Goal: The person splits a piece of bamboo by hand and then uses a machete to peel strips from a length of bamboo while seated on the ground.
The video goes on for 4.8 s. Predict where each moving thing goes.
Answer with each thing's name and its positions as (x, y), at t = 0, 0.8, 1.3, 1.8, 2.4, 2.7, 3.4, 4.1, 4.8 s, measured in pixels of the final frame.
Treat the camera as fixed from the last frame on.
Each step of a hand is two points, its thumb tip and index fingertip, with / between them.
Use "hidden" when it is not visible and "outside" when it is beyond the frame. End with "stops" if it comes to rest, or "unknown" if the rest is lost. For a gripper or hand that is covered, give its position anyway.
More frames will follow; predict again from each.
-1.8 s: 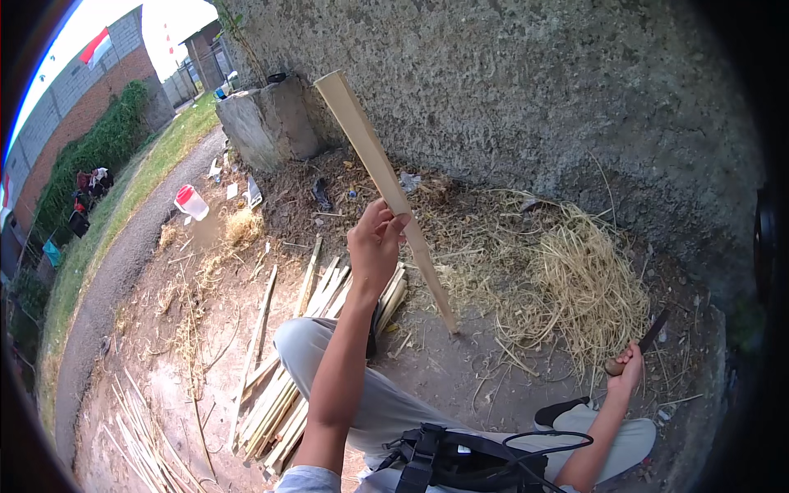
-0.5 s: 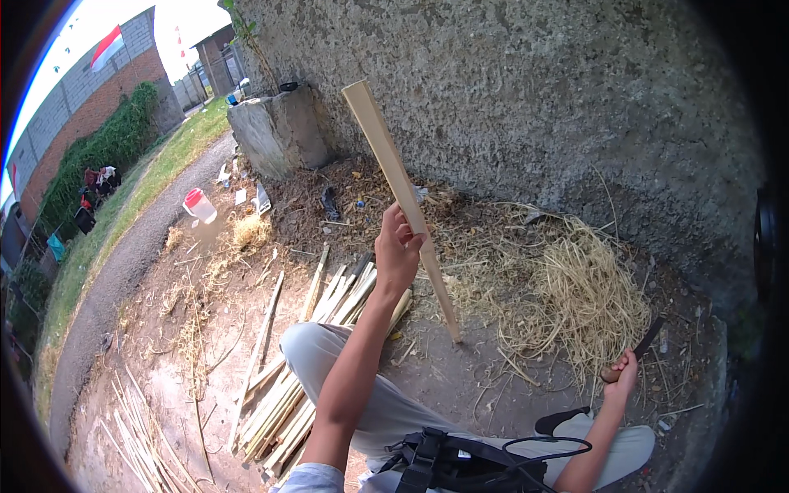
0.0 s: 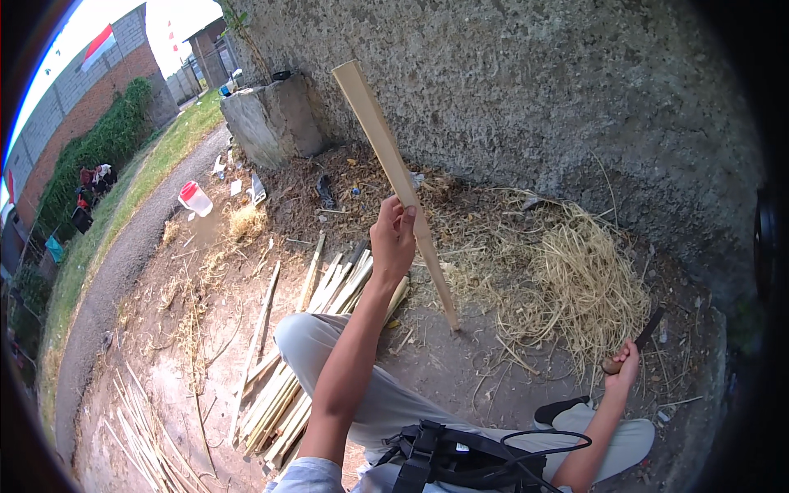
long flat bamboo slat: (406, 195) (410, 197) (407, 198) (410, 194) (420, 193) (430, 191) stops
machete with wooden handle: (641, 339) (629, 337) (628, 337) (626, 336) (624, 337) (623, 336) (619, 337) stops
left hand: (413, 208)/(407, 194) (419, 213)/(408, 195) (426, 238)/(407, 195) (431, 237)/(418, 207) (449, 244)/(436, 214) (449, 244)/(444, 225) (450, 248)/(452, 223) (450, 250)/(456, 233) (465, 252)/(461, 235)
right hand: (630, 335)/(629, 338) (618, 335)/(617, 337) (617, 335)/(615, 337) (614, 335)/(612, 338) stops

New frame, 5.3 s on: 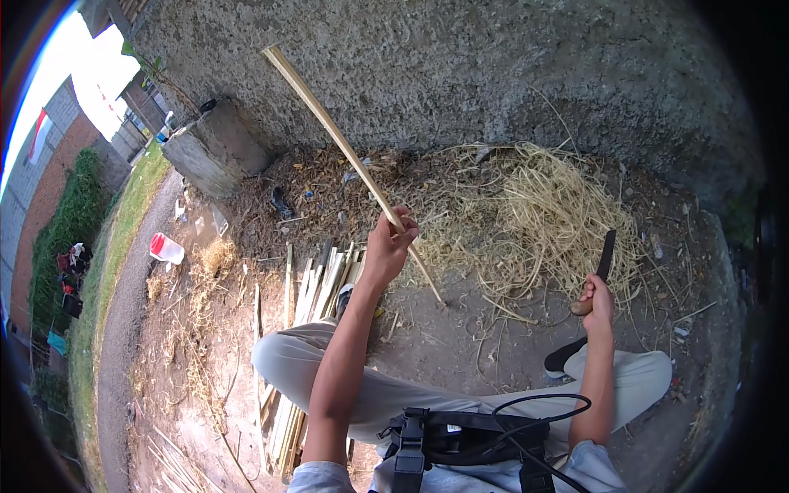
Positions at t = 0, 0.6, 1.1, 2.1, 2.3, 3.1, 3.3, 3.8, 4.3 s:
long flat bamboo slat: (366, 177) (371, 173) (398, 168) (404, 166) (401, 164) (562, 283) (552, 294) (557, 266) (511, 260)
machete with wooden handle: (603, 270) (601, 269) (599, 269) (595, 271) (594, 271) (551, 237) (588, 246) (632, 262) (601, 259)
left hand: (415, 227)/(406, 213) (424, 231)/(402, 204) (429, 239)/(420, 218) (431, 238)/(419, 226) (428, 237)/(416, 224) (508, 296)/(506, 284) (521, 298)/(525, 282) (491, 329)/(477, 298) (442, 245)/(438, 226)
right hand: (591, 270)/(590, 274) (589, 270)/(588, 274) (588, 269)/(586, 274) (584, 271)/(584, 277) (582, 271)/(583, 276) (505, 301)/(518, 292) (540, 280)/(543, 284) (614, 258)/(613, 273) (593, 262)/(595, 271)

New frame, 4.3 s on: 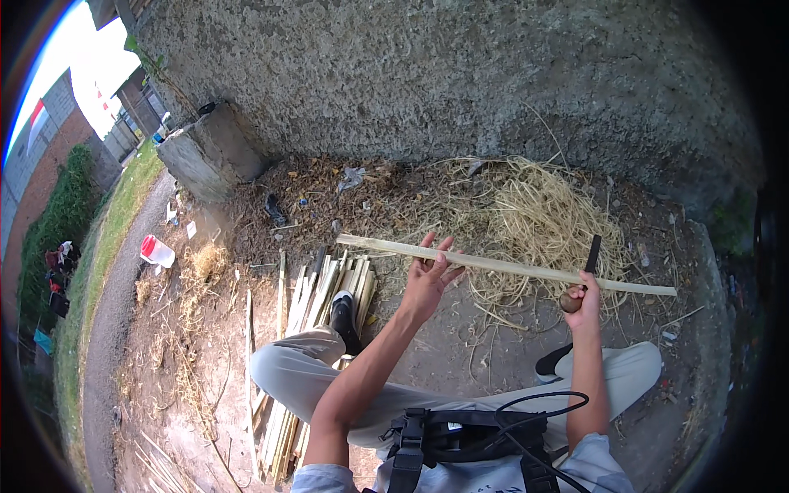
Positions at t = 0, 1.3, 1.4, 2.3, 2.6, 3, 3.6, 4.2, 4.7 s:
long flat bamboo slat: (505, 266) (502, 269) (502, 270) (497, 268) (489, 265) (473, 274) (391, 270) (413, 213) (436, 214)
machete with wooden handle: (590, 265) (596, 267) (595, 269) (588, 272) (580, 278) (554, 282) (482, 331) (501, 268) (466, 243)
left hand: (441, 251)/(436, 234) (455, 259)/(449, 246) (454, 260)/(451, 248) (453, 256)/(446, 244) (455, 256)/(446, 243) (409, 248)/(423, 224) (267, 210)/(306, 221) (390, 128)/(389, 171) (425, 117)/(419, 154)
right hand: (582, 268)/(584, 277) (588, 271)/(585, 277) (587, 270)/(584, 278) (582, 271)/(579, 278) (572, 273)/(571, 278) (556, 278)/(559, 283) (479, 341)/(494, 349) (514, 295)/(508, 296) (484, 262)/(475, 276)

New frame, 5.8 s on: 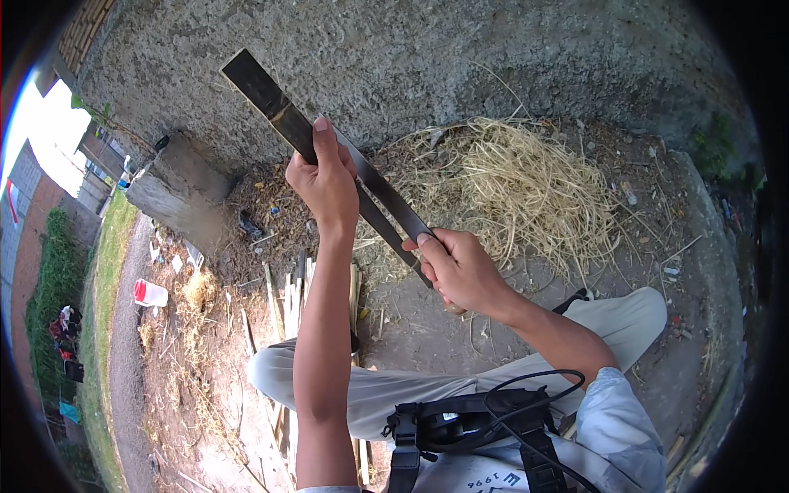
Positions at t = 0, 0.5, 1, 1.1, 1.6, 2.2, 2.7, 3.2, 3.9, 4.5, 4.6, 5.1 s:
long flat bamboo slat: (366, 207) (360, 209) (358, 210) (359, 207) (361, 207) (369, 214) (366, 217) (362, 212) (352, 203) (359, 210) (353, 205) (344, 212)
machete with wooden handle: (399, 210) (395, 217) (389, 212) (384, 186) (386, 193) (393, 209) (389, 219) (398, 235) (387, 228) (418, 262) (402, 247) (378, 242)
left hand: (322, 117)/(329, 150) (315, 122)/(323, 156) (312, 124)/(323, 157) (310, 126)/(323, 157) (301, 133)/(329, 150) (314, 130)/(341, 148) (317, 128)/(330, 152) (315, 128)/(325, 151) (310, 129)/(318, 161) (325, 138)/(334, 166) (319, 132)/(326, 159) (304, 136)/(300, 169)
right hand: (423, 241)/(413, 255) (418, 244)/(409, 254) (412, 238)/(406, 249) (413, 232)/(405, 247) (410, 233)/(402, 246) (409, 231)/(406, 247) (398, 238)/(394, 250) (412, 252)/(423, 271) (404, 264)/(401, 270) (426, 281)/(425, 290) (418, 274)/(419, 286) (407, 279)/(415, 294)

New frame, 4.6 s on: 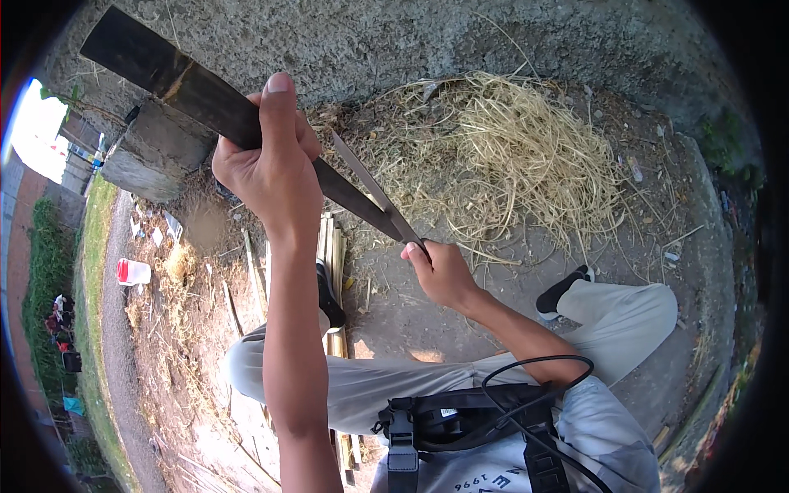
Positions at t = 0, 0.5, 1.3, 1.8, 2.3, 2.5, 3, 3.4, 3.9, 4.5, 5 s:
long flat bamboo slat: (328, 180) (317, 188) (296, 193) (276, 232) (256, 237) (278, 216) (329, 196) (338, 194) (343, 181) (345, 175) (347, 171)
machete with wooden handle: (394, 216) (367, 212) (420, 251) (400, 251) (390, 250) (404, 244) (412, 228) (421, 233) stops
left hand: (276, 76)/(288, 113) (256, 84)/(252, 130) (237, 106)/(234, 158) (162, 188)/(180, 226) (160, 194)/(187, 230) (196, 144)/(220, 191) (284, 71)/(303, 132) (304, 61)/(308, 122) (304, 48)/(316, 101) (312, 46)/(322, 95) (311, 45)/(320, 97)
right hand: (413, 250)/(413, 262) (400, 257)/(409, 273) (430, 274)/(435, 289) (414, 273)/(423, 285) (409, 274)/(418, 284) (416, 270)/(426, 280) (425, 257)/(427, 265) (431, 255)/(435, 266) (433, 252)/(435, 260) (434, 254)/(437, 262) (426, 256)/(437, 272)

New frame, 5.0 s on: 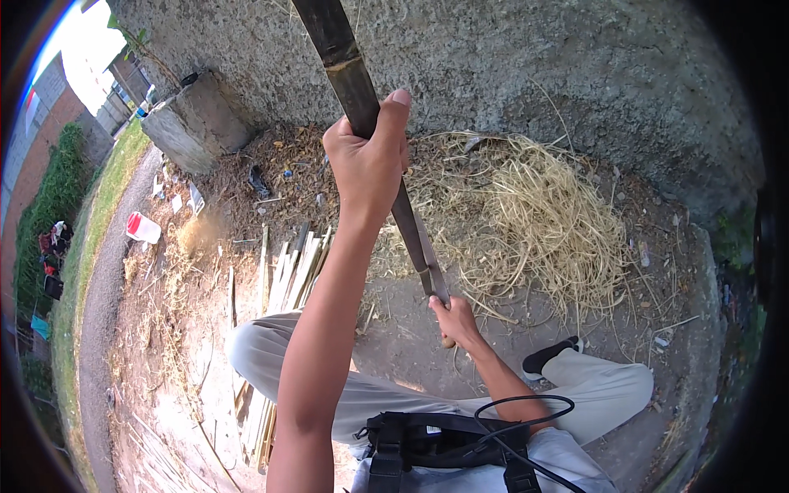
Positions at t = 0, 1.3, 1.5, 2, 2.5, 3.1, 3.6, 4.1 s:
long flat bamboo slat: (401, 206) (387, 219) (393, 217) (393, 223) (374, 216) (367, 216) (368, 215) (384, 219)
machete with wooden handle: (435, 274) (468, 236) (435, 284) (434, 277) (425, 275) (427, 278) (425, 278) (433, 282)
left hand: (398, 94)/(395, 140) (384, 97)/(377, 141) (384, 96)/(380, 138) (395, 105)/(394, 142) (371, 98)/(367, 138) (347, 102)/(342, 143) (357, 106)/(354, 145) (383, 99)/(375, 139)
right hand: (432, 296)/(438, 312) (461, 271)/(449, 271) (451, 289)/(444, 289) (437, 294)/(434, 300) (434, 294)/(431, 296) (430, 298)/(429, 305) (432, 298)/(429, 306) (437, 299)/(436, 309)

